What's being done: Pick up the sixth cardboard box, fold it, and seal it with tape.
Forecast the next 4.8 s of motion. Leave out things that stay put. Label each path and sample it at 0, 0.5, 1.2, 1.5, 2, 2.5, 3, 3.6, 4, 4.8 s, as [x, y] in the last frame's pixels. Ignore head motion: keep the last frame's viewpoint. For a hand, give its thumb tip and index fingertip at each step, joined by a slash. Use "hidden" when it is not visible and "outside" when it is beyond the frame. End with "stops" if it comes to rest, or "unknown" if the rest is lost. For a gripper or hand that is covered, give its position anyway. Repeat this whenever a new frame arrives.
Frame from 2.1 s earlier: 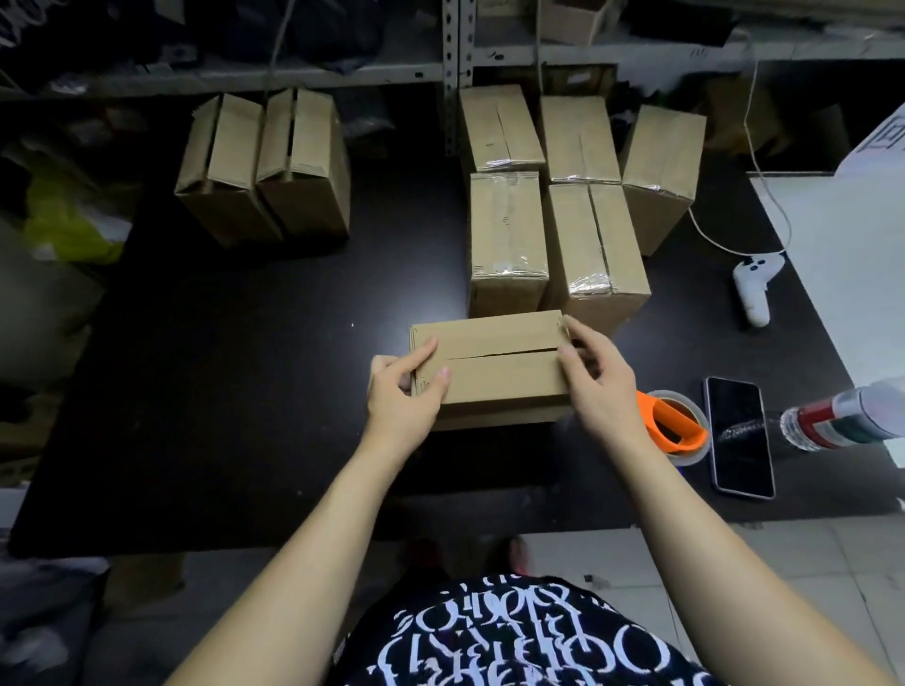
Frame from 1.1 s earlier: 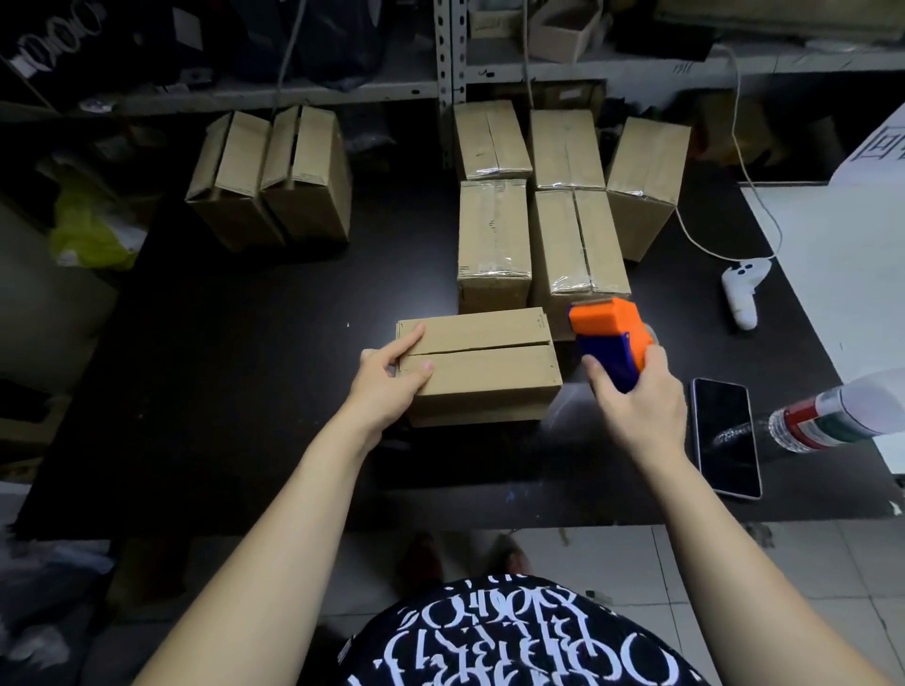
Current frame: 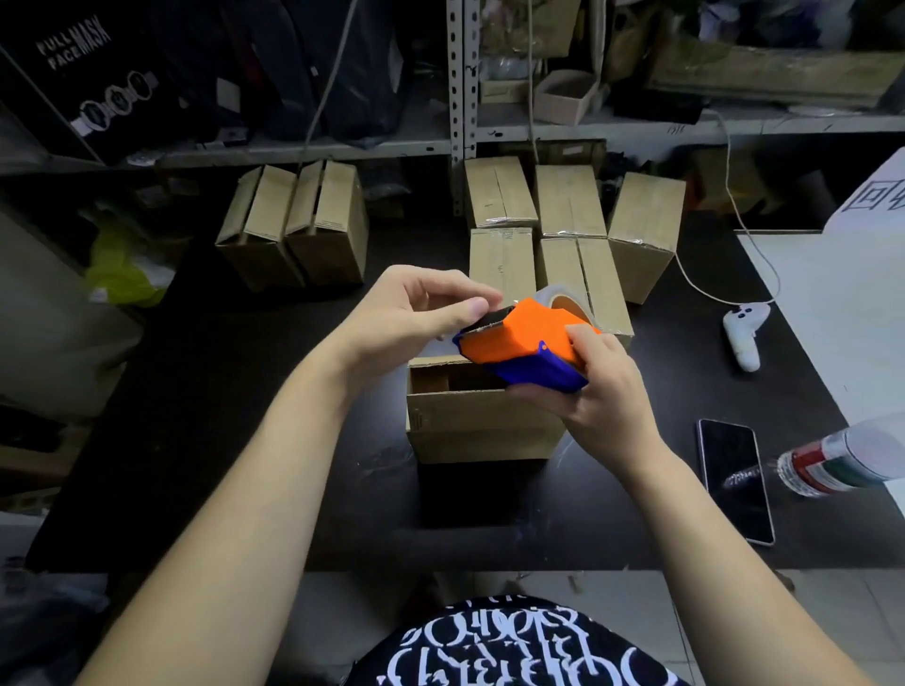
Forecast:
orange and blue tape dispenser: [530, 342] [540, 333] [563, 352] [553, 340] [510, 340] [505, 351] [507, 361] [480, 381] [503, 353] [547, 337]
crumpled strip of clear tape: hidden hidden [460, 330] [462, 327] [428, 337] [402, 350] [407, 353] hidden hidden [442, 316]
left hand: [476, 305]/[495, 299] [498, 279]/[507, 282] [456, 403]/[432, 332] [453, 397]/[430, 335] [447, 400]/[404, 356] [355, 340]/[365, 344] [355, 342]/[357, 341] [354, 359]/[338, 374] [353, 334]/[371, 341] [393, 296]/[374, 301]
right hand: [511, 386]/[551, 354] [522, 373]/[559, 351] [558, 404]/[587, 384] [550, 399]/[577, 365] [508, 384]/[536, 331] [515, 393]/[524, 336] [523, 407]/[526, 345] [503, 418]/[508, 361] [519, 397]/[528, 335] [546, 394]/[568, 328]

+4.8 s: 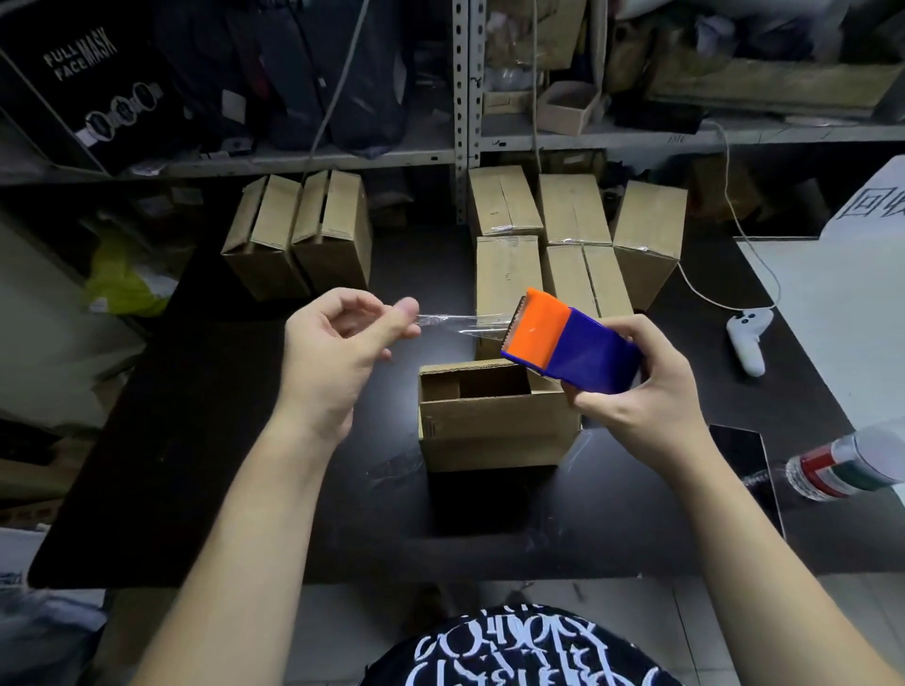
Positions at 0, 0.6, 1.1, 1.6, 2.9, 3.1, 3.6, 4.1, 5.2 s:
orange and blue tape dispenser: [570, 344] [564, 353] [554, 367] [546, 369] [572, 336] [570, 331] [499, 320] [393, 351] [433, 359]
crumpled strip of clear tape: [461, 324] [472, 344] [469, 338] [465, 341] [496, 339] [413, 292] [322, 391] [295, 473] [282, 481]
left hand: [413, 304]/[393, 309] [490, 350]/[492, 348] [488, 338]/[475, 345] [480, 348]/[460, 352] [498, 353]/[496, 351] [430, 327]/[433, 329] [332, 404]/[338, 402] [305, 486]/[307, 485] [352, 321]/[374, 320]
right hand: [563, 400]/[586, 335] [566, 410]/[585, 334] [559, 421]/[569, 339] [549, 423]/[563, 344] [564, 371]/[585, 304] [564, 368]/[593, 300] [496, 364]/[527, 283] [401, 398]/[418, 312] [422, 419]/[461, 325]

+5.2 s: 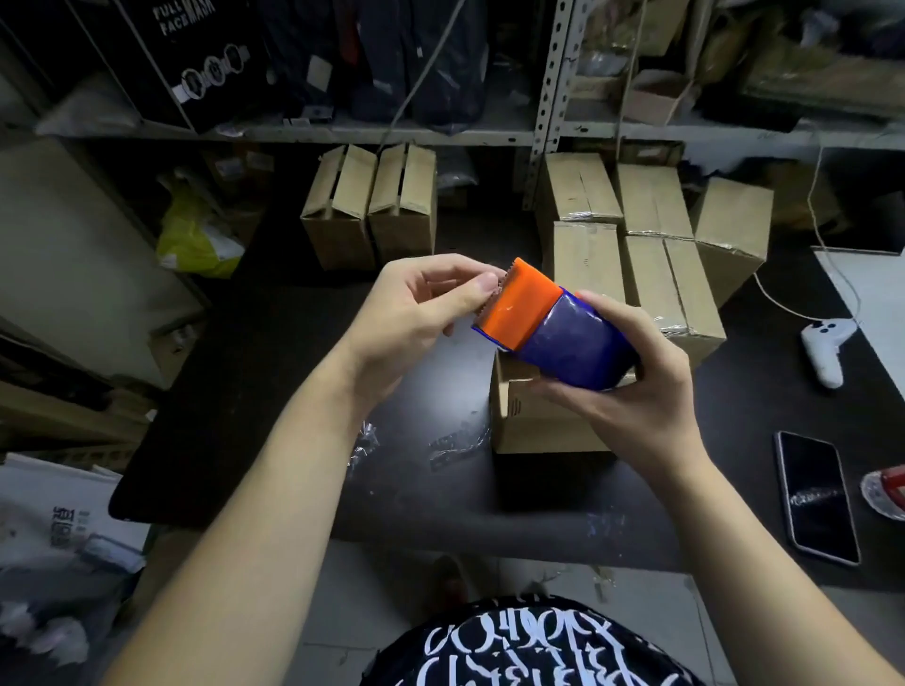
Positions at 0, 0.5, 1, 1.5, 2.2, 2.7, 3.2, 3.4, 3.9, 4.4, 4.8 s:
small brown cardboard box: [554, 405] [554, 405] [554, 405] [554, 405] [572, 399] [577, 399] [581, 396] [581, 396] [570, 400] [579, 389] [590, 384]
orange and blue tape dispenser: [553, 327] [608, 324] [665, 350] [677, 333] [673, 344] [646, 353] [640, 356] [638, 355] [628, 356] [629, 354] [655, 355]
left hand: [484, 280]/[503, 282] [558, 258]/[573, 267] [503, 190]/[518, 197] [519, 347]/[479, 270] [529, 384]/[491, 315] [529, 390]/[478, 328] [467, 370]/[470, 376] [464, 364]/[467, 369] [488, 404]/[470, 408] [518, 370]/[512, 341] [524, 339]/[518, 340]
right hand: [538, 385]/[582, 296] [600, 374]/[650, 296] [652, 396]/[691, 321] [664, 380]/[696, 307] [667, 382]/[683, 325] [635, 357]/[647, 330] [622, 363]/[643, 332] [618, 362]/[642, 330] [610, 357]/[629, 326] [639, 344]/[636, 316] [651, 351]/[646, 328]

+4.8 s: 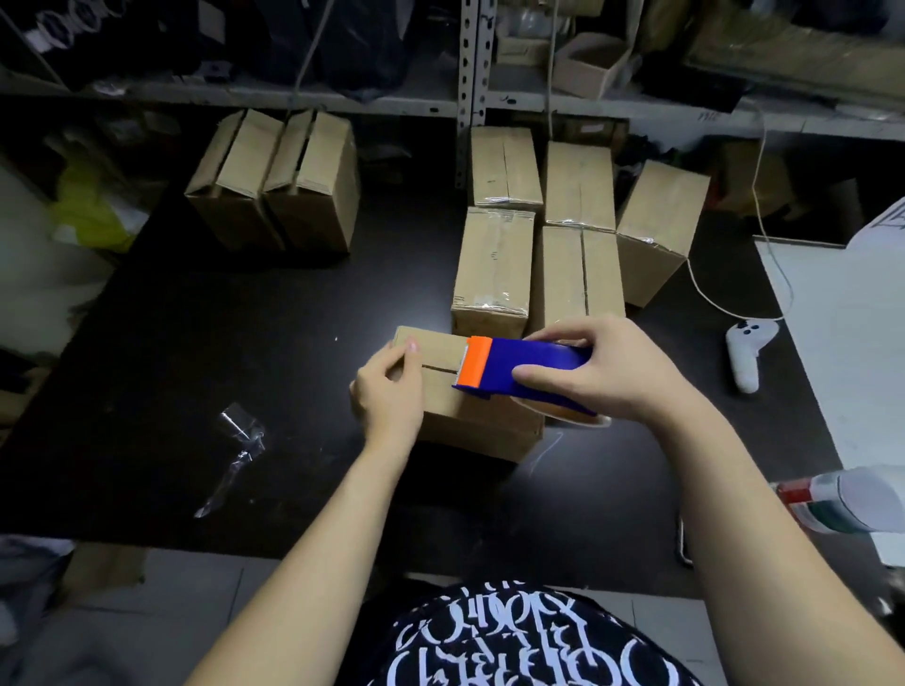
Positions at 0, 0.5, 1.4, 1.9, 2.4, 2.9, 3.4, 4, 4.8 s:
small brown cardboard box: [470, 396] [477, 387] [478, 389] [486, 383] [483, 384] [481, 383] [459, 398] [399, 408] [389, 417]
orange and blue tape dispenser: [526, 372] [597, 399] [617, 433] [610, 462] [609, 477] [585, 442] [595, 427] [553, 449] [508, 471]
left hand: [408, 343]/[408, 341] [419, 346]/[416, 339] [433, 340]/[427, 329] [472, 335]/[444, 326] [477, 338]/[445, 321] [483, 359]/[444, 315] [453, 367]/[400, 323] [392, 413]/[340, 425] [464, 393]/[466, 399]
right hand: [517, 369]/[525, 340] [597, 400]/[602, 383] [620, 449]/[626, 423] [606, 483]/[616, 458] [609, 499]/[642, 515] [569, 439]/[617, 454] [588, 430]/[623, 461] [548, 465]/[572, 483] [491, 506]/[530, 480]

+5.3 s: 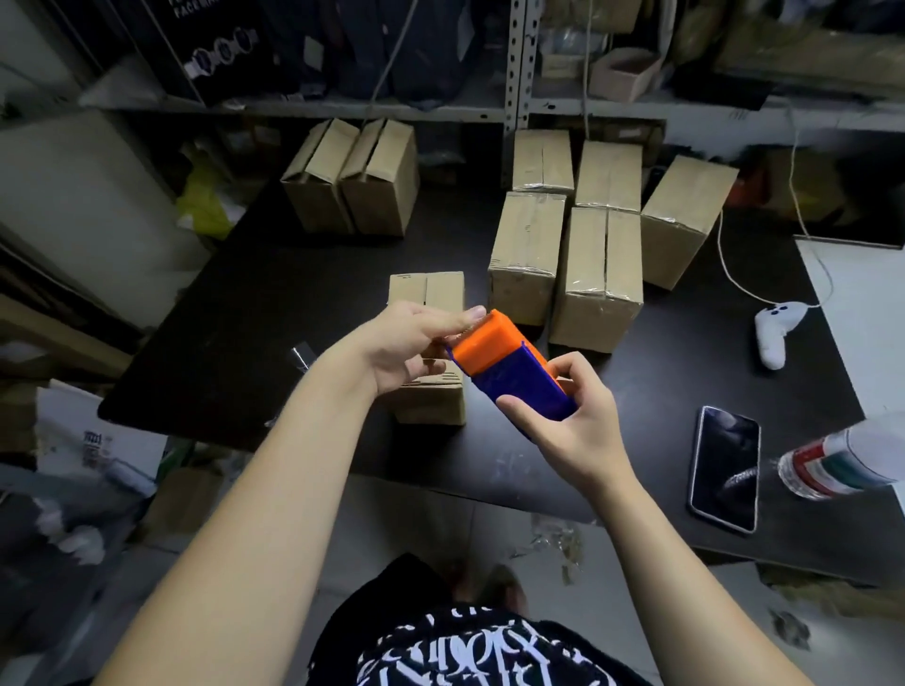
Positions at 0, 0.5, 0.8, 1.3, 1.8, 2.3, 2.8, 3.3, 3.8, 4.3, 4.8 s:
orange and blue tape dispenser: [513, 369] [480, 351] [513, 403] [513, 395] [514, 400] [524, 383] [535, 398] [538, 406] stops
short strip of clear tape: hidden hidden [468, 307] [474, 311] [468, 297] [499, 321] [461, 304] [408, 342] [410, 357] [416, 381] [418, 382]
left hand: [486, 315]/[475, 333] [457, 282]/[457, 289] [427, 252]/[430, 257] [452, 273]/[454, 273] [427, 237]/[430, 242] [480, 300]/[480, 302] [436, 279]/[437, 282] [396, 310]/[404, 306] [360, 329]/[358, 310] [365, 365]/[365, 365] [370, 366]/[373, 370]
right hand: [501, 403]/[536, 383] [472, 380]/[498, 379] [507, 423]/[525, 429] [508, 404]/[522, 428] [510, 416]/[518, 421] [527, 375]/[534, 411] [510, 404]/[537, 416] [431, 362]/[412, 356] [462, 357]/[463, 370] [468, 367]/[468, 388] [471, 365]/[472, 386]

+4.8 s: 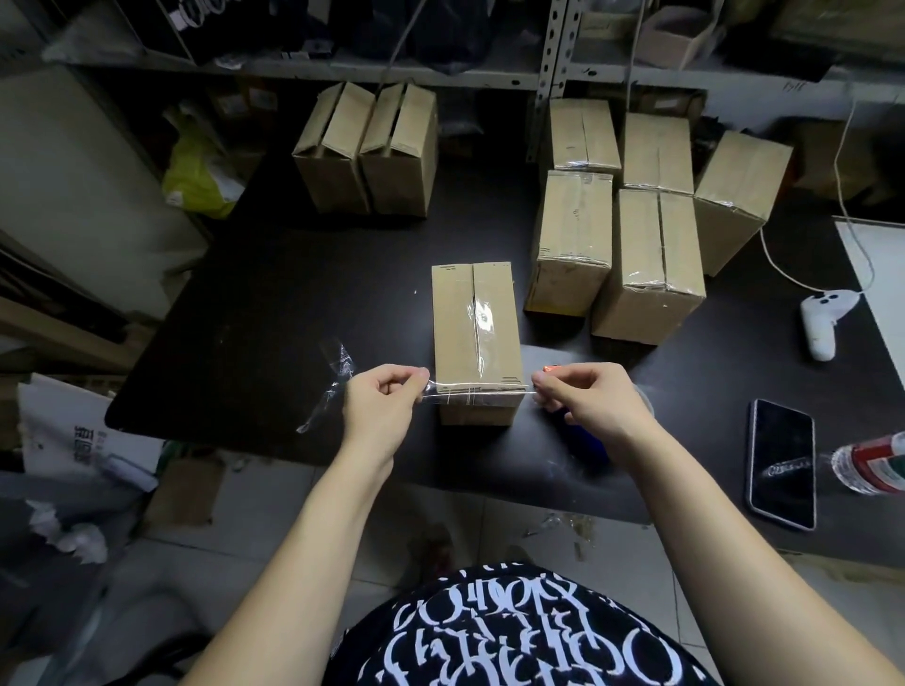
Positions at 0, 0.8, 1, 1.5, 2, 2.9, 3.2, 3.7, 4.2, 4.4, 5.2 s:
small brown cardboard box: [477, 341] [477, 341] [477, 341] [474, 336] [474, 338] [449, 338] [448, 329] [442, 335] [446, 336] [448, 333] [463, 351]
orange and blue tape dispenser: [600, 414] [600, 414] [600, 414] [600, 414] [600, 414] [600, 414] [600, 414] [600, 414] [587, 400] [590, 401] [560, 322]
short strip of clear tape: [478, 389] [481, 393] [483, 391] [484, 383] [483, 381] [500, 368] [514, 346] [509, 298] [510, 287] [481, 265] hidden
left hand: [423, 371]/[428, 377] [426, 397]/[429, 386] [431, 398]/[444, 379] [443, 389]/[449, 383] [449, 391]/[448, 383] [387, 323]/[371, 296] [385, 306]/[379, 302] [388, 346]/[356, 304] [408, 360]/[377, 310] [443, 372]/[396, 345] [535, 279]/[546, 274]
right hand: [536, 370]/[535, 392] [532, 392]/[537, 391] [527, 403]/[530, 377] [521, 391]/[521, 389] [517, 395]/[518, 391] [482, 393]/[504, 371] [497, 385]/[504, 367] [522, 363]/[541, 332] [566, 418]/[590, 413] [562, 418]/[592, 412] [541, 359]/[568, 348]

